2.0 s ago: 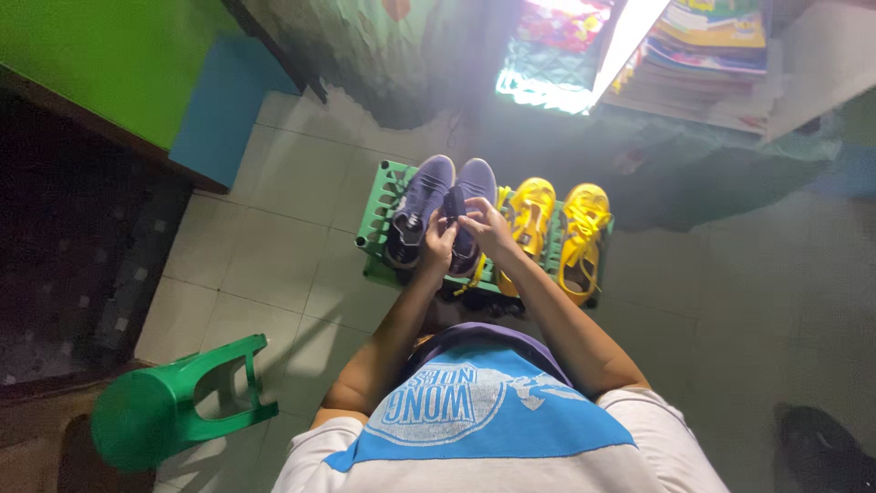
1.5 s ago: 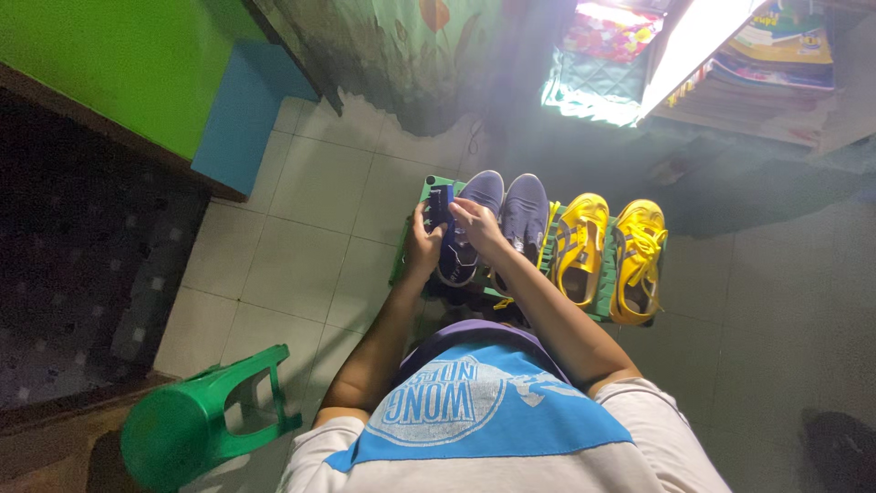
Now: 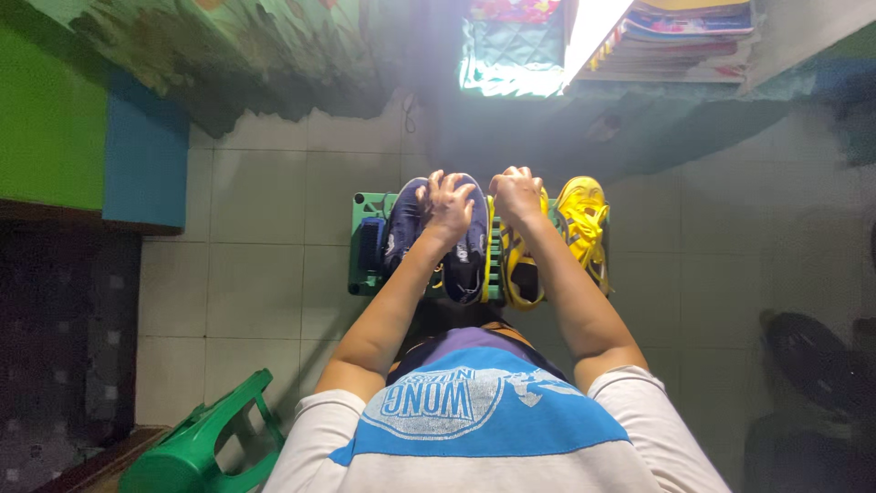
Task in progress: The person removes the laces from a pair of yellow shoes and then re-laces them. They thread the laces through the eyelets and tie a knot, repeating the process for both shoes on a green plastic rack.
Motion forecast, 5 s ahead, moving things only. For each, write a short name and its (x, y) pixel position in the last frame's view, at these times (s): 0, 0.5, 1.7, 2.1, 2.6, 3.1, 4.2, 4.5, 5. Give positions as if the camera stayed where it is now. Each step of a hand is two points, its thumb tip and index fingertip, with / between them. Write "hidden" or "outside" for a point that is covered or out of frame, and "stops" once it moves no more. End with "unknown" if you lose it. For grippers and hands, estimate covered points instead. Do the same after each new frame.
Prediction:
yellow sneaker: (524, 249) (519, 247) (507, 247) (500, 251) (493, 254) (491, 249) (481, 241) stops
yellow shoelace: (490, 244) (490, 244) (508, 184) (517, 218) (556, 271) (557, 323) (504, 227) stops
left hand: (472, 204)/(473, 188) (480, 228)/(478, 200) (486, 205)/(485, 199) (487, 227)/(497, 211) (484, 240)/(492, 221) (481, 235)/(482, 221) (481, 224)/(482, 223) stops
right hand: (498, 195)/(492, 194) (492, 201)/(489, 196) (540, 163)/(533, 156) (565, 188)/(544, 185) (598, 205)/(590, 202) (603, 276)/(589, 273) (500, 217)/(504, 217) stops

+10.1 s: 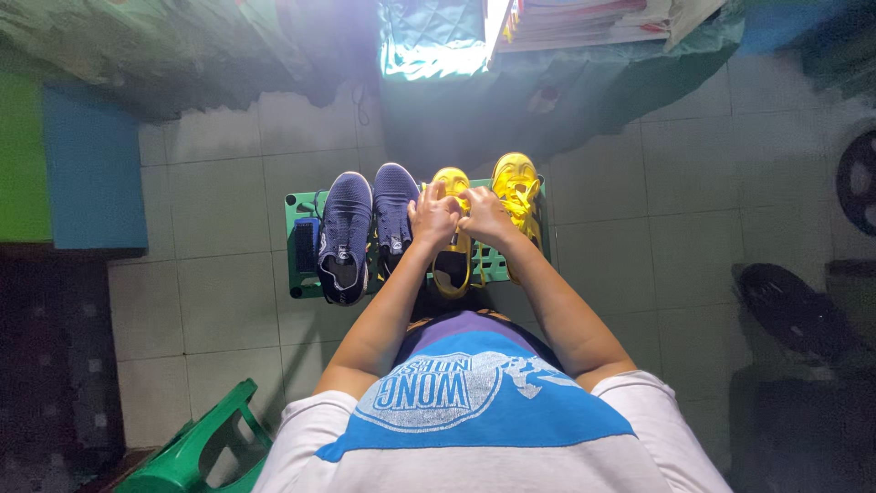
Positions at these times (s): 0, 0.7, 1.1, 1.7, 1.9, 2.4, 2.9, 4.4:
left hand: (457, 214)/(457, 208) (454, 208)/(453, 208) (459, 207)/(454, 203) (469, 230)/(457, 197) (466, 227)/(450, 208) (446, 219)/(448, 210) (455, 215)/(451, 211) (448, 201)/(445, 198)
right hand: (461, 218)/(461, 194) (466, 217)/(465, 200) (462, 207)/(461, 204) (465, 181)/(459, 182) (465, 195)/(463, 193) (467, 205)/(462, 207) (458, 207)/(462, 207) (452, 207)/(451, 202)

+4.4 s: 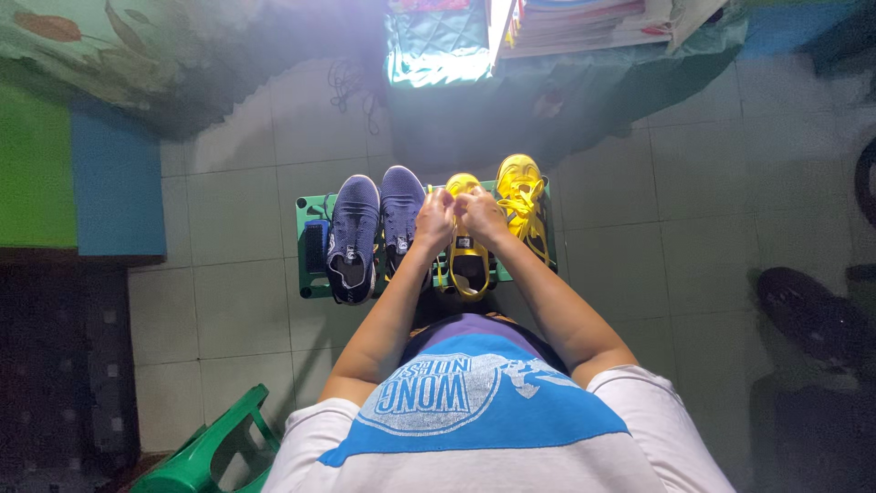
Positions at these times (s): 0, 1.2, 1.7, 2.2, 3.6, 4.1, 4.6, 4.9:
yellow shoelace: (456, 204) (425, 185) (414, 182) (426, 189) (411, 184) (421, 183) (440, 210) (445, 194)
left hand: (452, 202)/(449, 200) (455, 212)/(453, 209) (448, 202)/(448, 203) (431, 186)/(433, 186) (375, 157)/(380, 151) (395, 143)/(406, 134) (426, 164)/(434, 159) (471, 238)/(451, 215)
right hand: (455, 208)/(455, 203) (407, 140)/(403, 142) (443, 161)/(442, 160) (466, 213)/(466, 204) (483, 204)/(483, 201) (471, 205)/(474, 188) (473, 221)/(469, 212) (478, 223)/(470, 214)

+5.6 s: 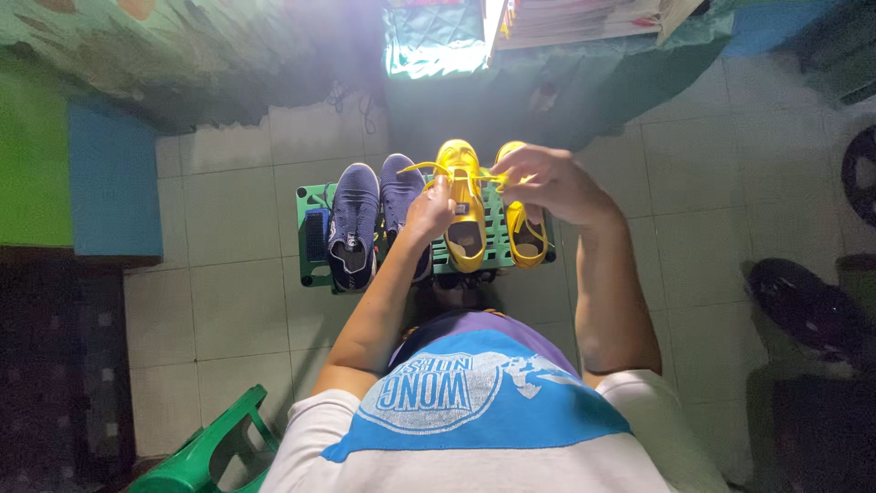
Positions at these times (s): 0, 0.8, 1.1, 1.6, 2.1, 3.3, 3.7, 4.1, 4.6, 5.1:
yellow sneaker: (461, 205) (451, 220) (451, 220) (451, 220) (451, 220) (452, 212) (453, 212) (453, 212) (455, 212) (463, 214)
yellow shoelace: (465, 173) (507, 144) (495, 145) (450, 194) (451, 184) (425, 173) (426, 175) (427, 175) (451, 171) (458, 172)
left hand: (448, 201)/(441, 187) (425, 144)/(425, 135) (405, 102)/(411, 88) (395, 125)/(394, 105) (408, 169)/(411, 166) (440, 191)/(436, 194) (438, 188)/(432, 188) (434, 187)/(433, 190) (446, 181)/(444, 172) (474, 182)/(474, 166)
right hand: (504, 192)/(498, 172) (559, 121)/(564, 99) (550, 113)/(549, 93) (502, 131)/(494, 120) (492, 178)/(479, 174) (469, 189)/(466, 190) (467, 190)/(466, 188) (469, 189)/(466, 188) (478, 169)/(475, 164) (481, 149)/(472, 134)

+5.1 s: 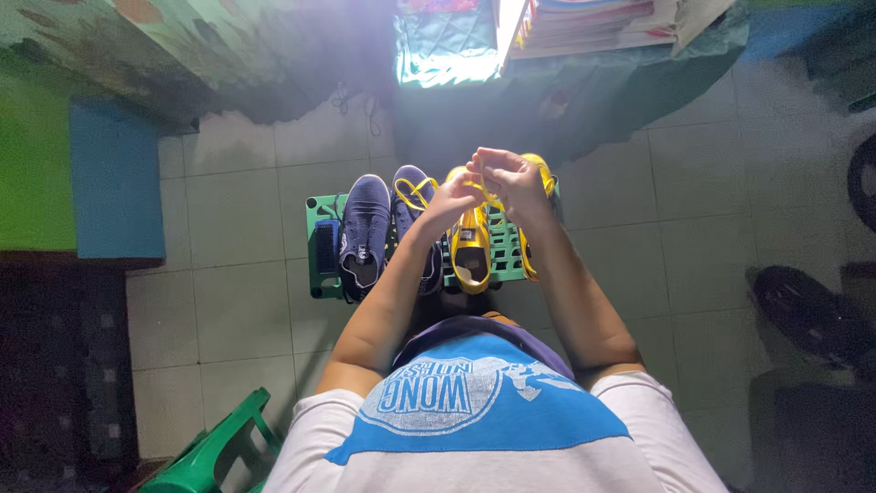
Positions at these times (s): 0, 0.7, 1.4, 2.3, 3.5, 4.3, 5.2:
yellow sneaker: (469, 231) (480, 229) (454, 236) (440, 232) (446, 231) stops
yellow shoelace: (465, 188) (501, 169) (466, 176) (462, 171) (433, 198) (436, 197) (428, 194)
left hand: (481, 198)/(481, 181) (471, 201)/(472, 197) (464, 185)/(464, 177) (412, 198)/(416, 193) (437, 216)/(433, 211) (436, 217)/(436, 209) (431, 202)/(426, 200)
right hand: (489, 166)/(481, 151) (538, 135)/(540, 101) (469, 189)/(467, 170) (504, 152)/(507, 149) (451, 209)/(449, 210) (449, 206)/(450, 211) (437, 207)/(439, 206)

